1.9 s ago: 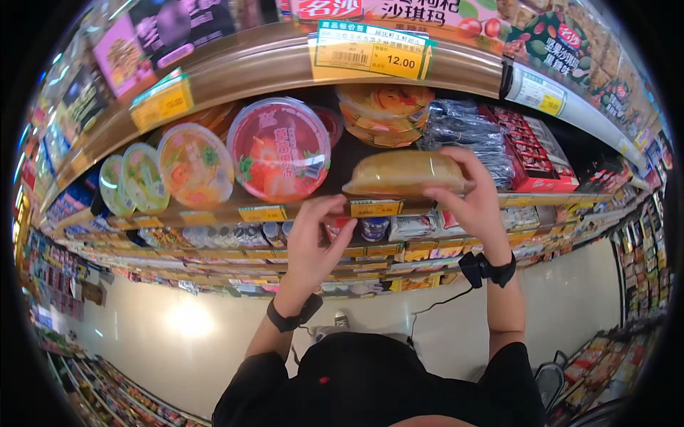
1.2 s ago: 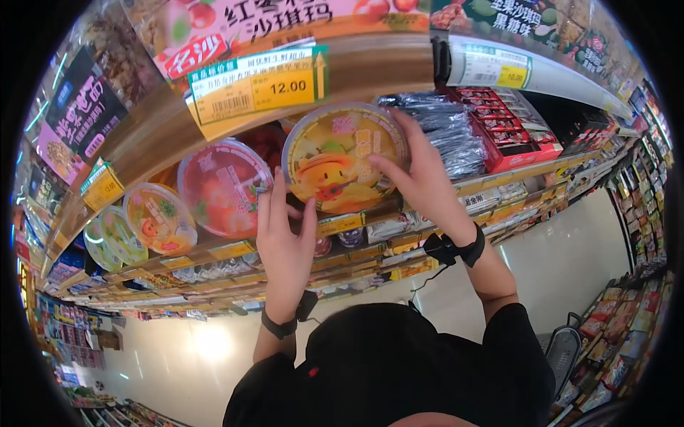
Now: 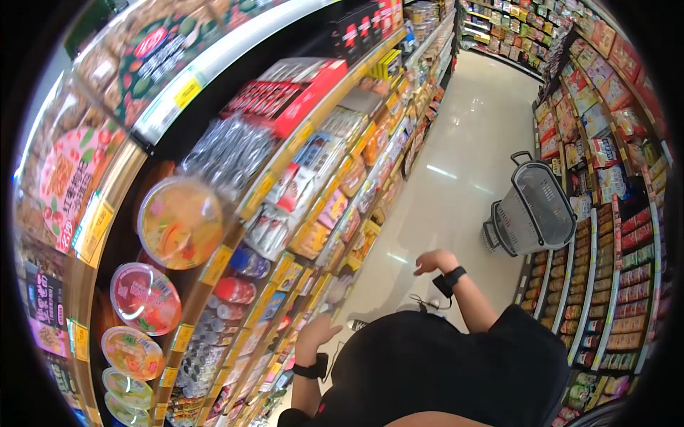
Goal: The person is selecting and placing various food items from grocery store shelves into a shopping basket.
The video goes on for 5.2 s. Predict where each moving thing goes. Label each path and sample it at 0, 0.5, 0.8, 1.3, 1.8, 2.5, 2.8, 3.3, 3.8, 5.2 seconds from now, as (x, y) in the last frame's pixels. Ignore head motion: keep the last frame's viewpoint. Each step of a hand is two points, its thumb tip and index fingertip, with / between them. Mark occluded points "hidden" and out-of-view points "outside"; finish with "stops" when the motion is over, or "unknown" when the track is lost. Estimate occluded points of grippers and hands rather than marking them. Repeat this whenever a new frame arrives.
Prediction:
gray wheeled shopping basket: (534, 209) (534, 209) (568, 181) (547, 176) (545, 155) (539, 149) (531, 85) stops
clear box with orange capybara toy car: hidden (374, 89) (374, 89) (374, 89) (375, 92) (397, 89) (429, 78) (436, 77) (439, 77) (446, 66)
left hand: (339, 326)/(330, 315) (396, 348)/(389, 351) (416, 298)/(412, 304) (437, 192)/(434, 187) (396, 90)/(386, 76) (418, 78)/(406, 69) (448, 58)/(431, 59) (459, 59)/(440, 57) (463, 65)/(441, 57) (467, 62)/(462, 34)
right hand: (414, 277)/(419, 267) (500, 262)/(500, 254) (525, 238)/(534, 225) (530, 237)/(539, 222) (514, 187)/(521, 175) (514, 166)/(520, 154) (483, 89)/(478, 82) (465, 55)/(451, 53) (473, 59)/(459, 49) (478, 47)/(457, 48)

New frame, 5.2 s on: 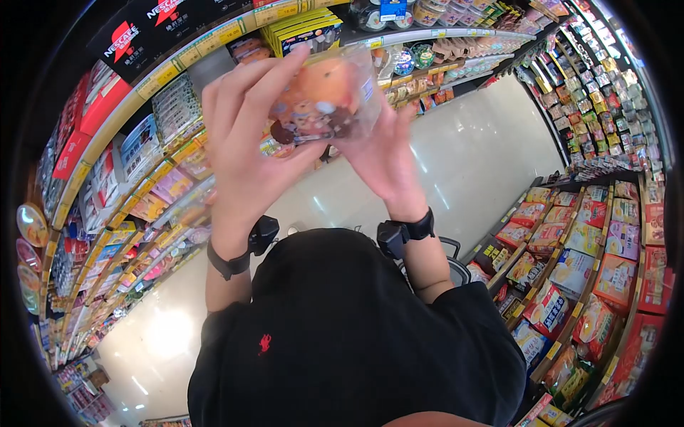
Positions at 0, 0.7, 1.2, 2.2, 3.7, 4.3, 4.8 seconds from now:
clear box with orange capybara toy car: (323, 96) (329, 108) (335, 104) (329, 107) (296, 113) (258, 118) (230, 152)
left hand: (309, 131)/(299, 54) (339, 152)/(277, 72) (321, 155)/(282, 72) (309, 141)/(300, 74) (264, 131)/(240, 106) (202, 145)/(159, 119) (239, 198)/(191, 118)
right hand: (392, 102)/(347, 73) (378, 112)/(361, 84) (379, 104)/(371, 86) (373, 88)/(338, 90) (346, 96)/(309, 90) (295, 127)/(287, 90) (254, 191)/(229, 98)

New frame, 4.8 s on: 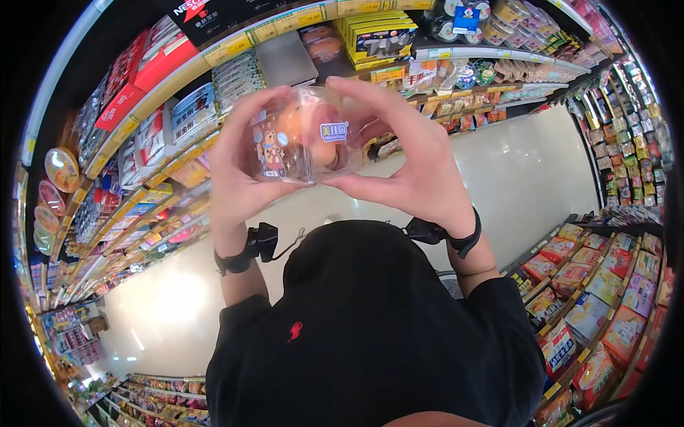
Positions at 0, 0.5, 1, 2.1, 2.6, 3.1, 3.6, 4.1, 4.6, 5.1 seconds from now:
clear box with orange capybara toy car: (305, 136) (307, 135) (307, 143) (231, 170) (163, 168) (128, 203) (135, 208) (144, 185) (158, 169) (172, 156)
left hand: (314, 184)/(278, 93) (310, 186)/(267, 94) (316, 181)/(262, 94) (213, 176)/(213, 102) (173, 217)/(148, 164) (130, 220)/(107, 191) (153, 230)/(108, 201) (163, 224)/(117, 177) (153, 189)/(144, 159) (170, 170)/(154, 141)
right hand: (336, 180)/(333, 83) (322, 180)/(308, 109) (342, 192)/(311, 181) (286, 167)/(252, 105) (208, 175)/(146, 128) (156, 221)/(107, 160) (164, 221)/(117, 167) (166, 203)/(135, 122) (162, 177)/(163, 119) (177, 165)/(183, 103)

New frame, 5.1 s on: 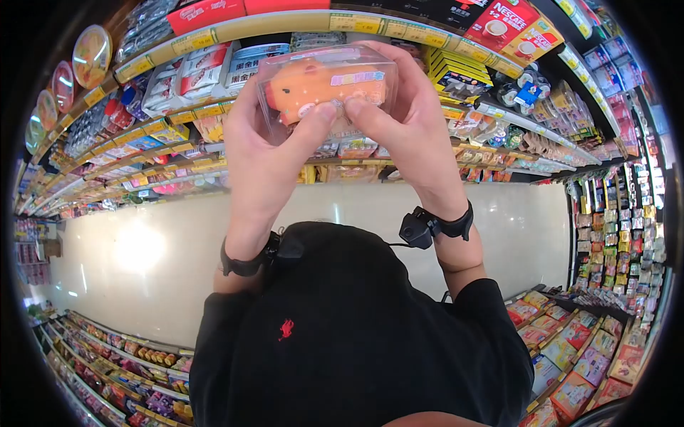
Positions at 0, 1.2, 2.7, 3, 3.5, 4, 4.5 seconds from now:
clear box with orange capybara toy car: (326, 93) (308, 92) (415, 86) (410, 103) (442, 114) (439, 124) (470, 129)
left hand: (328, 106)/(301, 61) (278, 117)/(265, 72) (322, 176)/(322, 153) (389, 147)/(386, 106) (416, 140)/(407, 117) (415, 79)/(421, 52) (421, 73)/(424, 53)
right hand: (342, 106)/(360, 49) (354, 82)/(344, 53) (417, 93)/(423, 74) (415, 104)/(418, 101) (443, 126)/(446, 104) (438, 135)/(443, 112) (487, 123)/(467, 113)

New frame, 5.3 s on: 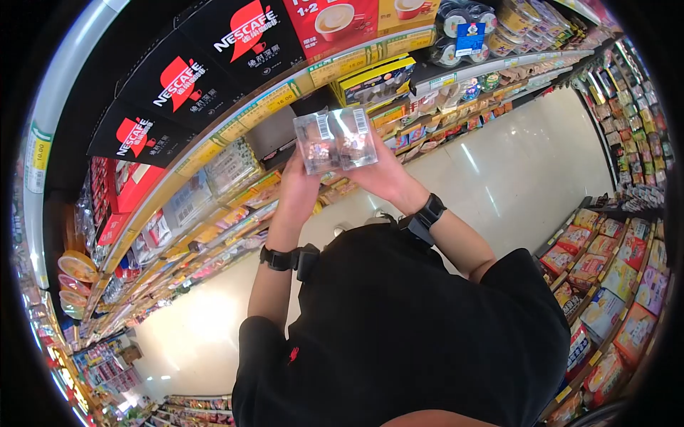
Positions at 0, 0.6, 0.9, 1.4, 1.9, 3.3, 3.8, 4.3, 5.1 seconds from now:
clear box with orange capybara toy car: (354, 138) (388, 158) (413, 166) (394, 151) (383, 164) (330, 117) (320, 115) (304, 127) (299, 130)
clear box with orange capybara toy car: (317, 142) (354, 161) (381, 165) (361, 150) (347, 164) (303, 103) hidden hidden hidden
clear box with orange capybara toy car: hidden hidden hidden (321, 143) (312, 164) hidden hidden hidden hidden
left hand: (303, 145)/(320, 132) (301, 104)/(289, 90) (319, 86)/(316, 79) (293, 132)/(311, 130) (293, 148)/(300, 142) (283, 105)/(289, 103) (264, 90)/(272, 84) (269, 90)/(277, 85) (282, 86)/(287, 83)
right hand: (367, 118)/(335, 117) (397, 137)/(363, 137) (427, 146)/(396, 139) (411, 130)/(371, 127) (398, 140)/(366, 139) (327, 116)/(318, 107) (310, 119)/(311, 97) (302, 148)/(291, 103) (315, 132)/(291, 106)

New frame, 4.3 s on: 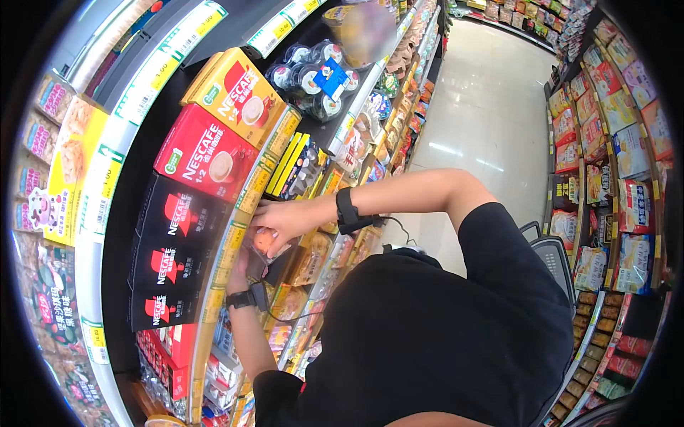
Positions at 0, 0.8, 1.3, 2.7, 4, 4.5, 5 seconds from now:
clear box with orange capybara toy car: (269, 241) (271, 245) (276, 230) (279, 235) (286, 228) stops
clear box with orange capybara toy car: hidden hidden hidden hidden (244, 262) (244, 273) (246, 276)
left hand: (234, 230)/(237, 222) (242, 221)/(244, 215) (232, 211)/(232, 208) (237, 216)/(235, 212) (225, 271)/(222, 269) (227, 284)/(225, 283) (229, 288)/(230, 287)
right hand: (275, 258)/(247, 233) (283, 239)/(251, 233) (281, 231)/(249, 234) (288, 237)/(250, 238) (255, 241)/(249, 226) (246, 240)/(242, 231) (259, 236)/(262, 227)

